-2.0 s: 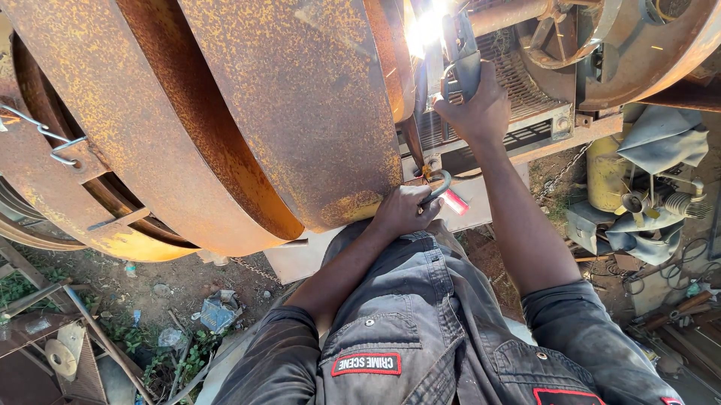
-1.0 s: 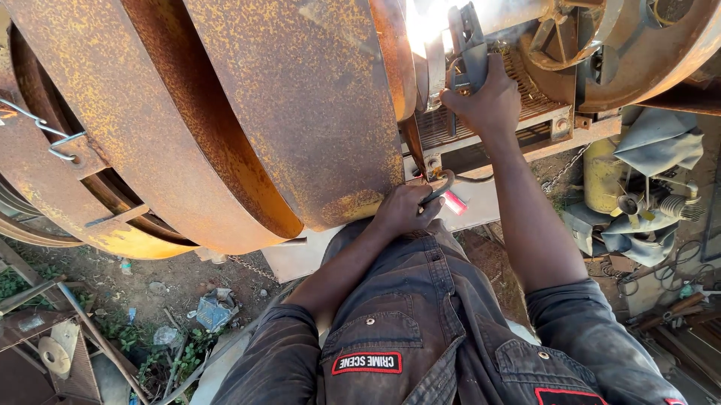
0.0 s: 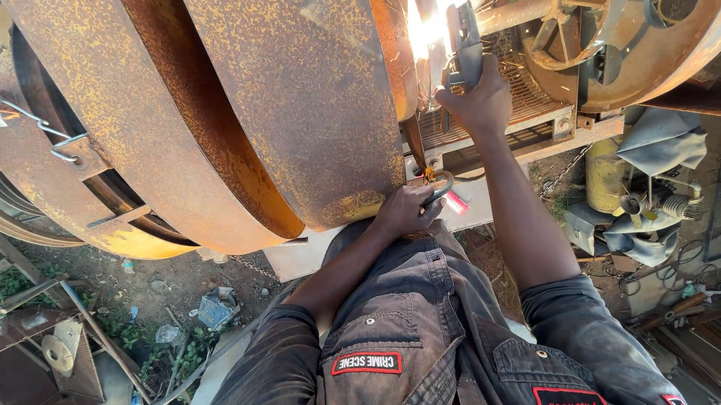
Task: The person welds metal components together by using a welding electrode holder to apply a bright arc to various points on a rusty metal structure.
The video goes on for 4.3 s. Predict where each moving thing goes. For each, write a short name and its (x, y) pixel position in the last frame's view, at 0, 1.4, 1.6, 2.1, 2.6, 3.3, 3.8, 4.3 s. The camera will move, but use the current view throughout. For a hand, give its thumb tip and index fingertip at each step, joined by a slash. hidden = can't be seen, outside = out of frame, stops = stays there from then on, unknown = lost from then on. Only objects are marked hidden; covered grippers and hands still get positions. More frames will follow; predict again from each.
welding electrode holder: (467, 52) (536, 128) (557, 145) (561, 161) (570, 153) (498, 135) (420, 133) (414, 117)
black welding cable: (442, 190) (439, 185) (454, 187) (441, 197) (421, 197) (411, 193) (408, 167) (401, 159)
left hand: (443, 204)/(428, 203) (443, 197)/(431, 200) (456, 200)/(443, 199) (443, 214)/(437, 219) (430, 214)/(430, 217) (431, 209)/(427, 198) (412, 177)/(401, 158) (406, 167)/(400, 148)
right hand: (440, 90)/(474, 69) (494, 145)/(533, 131) (511, 161)/(553, 142) (524, 186)/(554, 158) (538, 178)/(560, 145) (491, 170)/(495, 141) (418, 157)/(430, 128) (414, 142)/(423, 121)

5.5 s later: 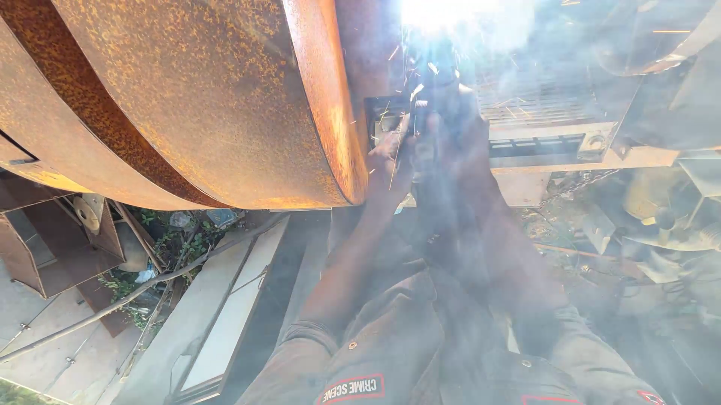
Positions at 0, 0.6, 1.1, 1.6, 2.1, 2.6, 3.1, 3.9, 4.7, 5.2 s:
welding electrode holder: (439, 81) (436, 80) (436, 78) (439, 78) (436, 76) (439, 92) (429, 90) (419, 72) (408, 68) (410, 68)
black welding cable: (408, 129) (408, 130) (407, 128) (407, 127) (406, 125) (406, 136) (389, 142) (399, 140) (398, 123) (395, 127)
left hand: (414, 140)/(406, 115) (412, 137)/(407, 115) (411, 137)/(406, 114) (411, 138)/(403, 117) (411, 133)/(406, 110) (411, 142)/(406, 117) (403, 141)/(397, 118) (411, 131)/(414, 125) (403, 128)/(406, 111) (404, 125)/(403, 101)
right hand: (433, 113)/(442, 96) (428, 111)/(444, 91) (427, 110)/(443, 89) (433, 110)/(443, 90) (429, 107)/(443, 84) (428, 121)/(444, 94) (419, 117)/(430, 94) (421, 115)/(435, 80) (405, 106)/(429, 69) (415, 101)/(431, 69)

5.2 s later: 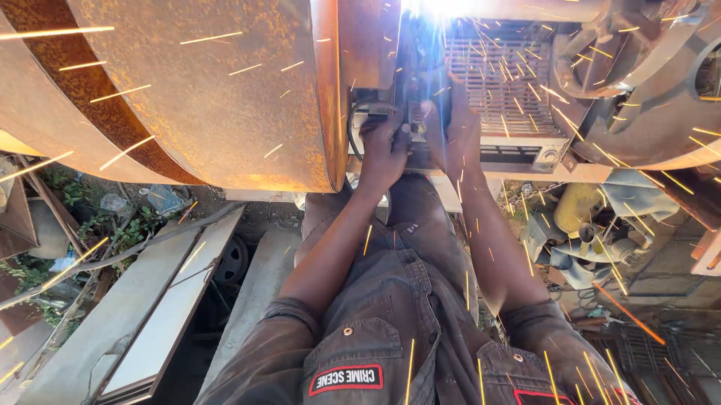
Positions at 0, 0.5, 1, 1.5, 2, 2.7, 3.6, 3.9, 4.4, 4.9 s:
right hand: (429, 102)/(447, 74) (425, 97)/(446, 71) (426, 96)/(443, 70) (427, 94)/(444, 67) (428, 94)/(442, 68) (430, 96)/(441, 75) (422, 95)/(434, 59) (424, 95)/(443, 71) (427, 93)/(444, 72) (434, 86)/(436, 84)

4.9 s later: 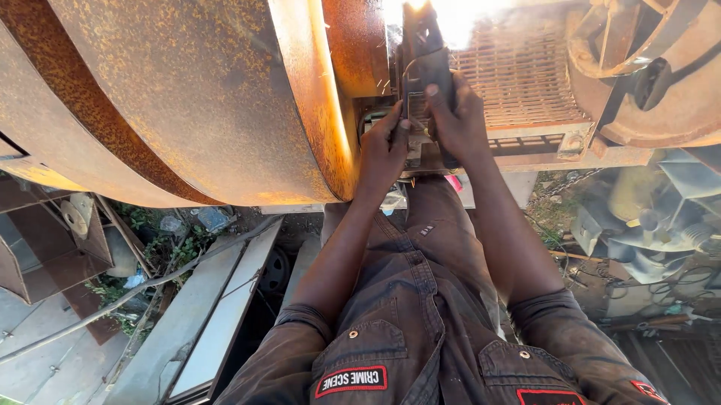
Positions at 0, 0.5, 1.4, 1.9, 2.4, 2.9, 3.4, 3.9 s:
welding electrode holder: (426, 61) (444, 76) (440, 73) (440, 73) (442, 72) (445, 73) (446, 68) hidden
black welding cable: (399, 121) (426, 163) (424, 162) (424, 163) (424, 164) (423, 165) (423, 164) hidden
right hand: (430, 84)/(433, 82) (452, 70)/(439, 79) (450, 67)/(435, 77) (448, 66)/(433, 77) (454, 69)/(440, 72) (460, 76)/(448, 63) (463, 75)/(451, 70) (466, 60)/(456, 63)

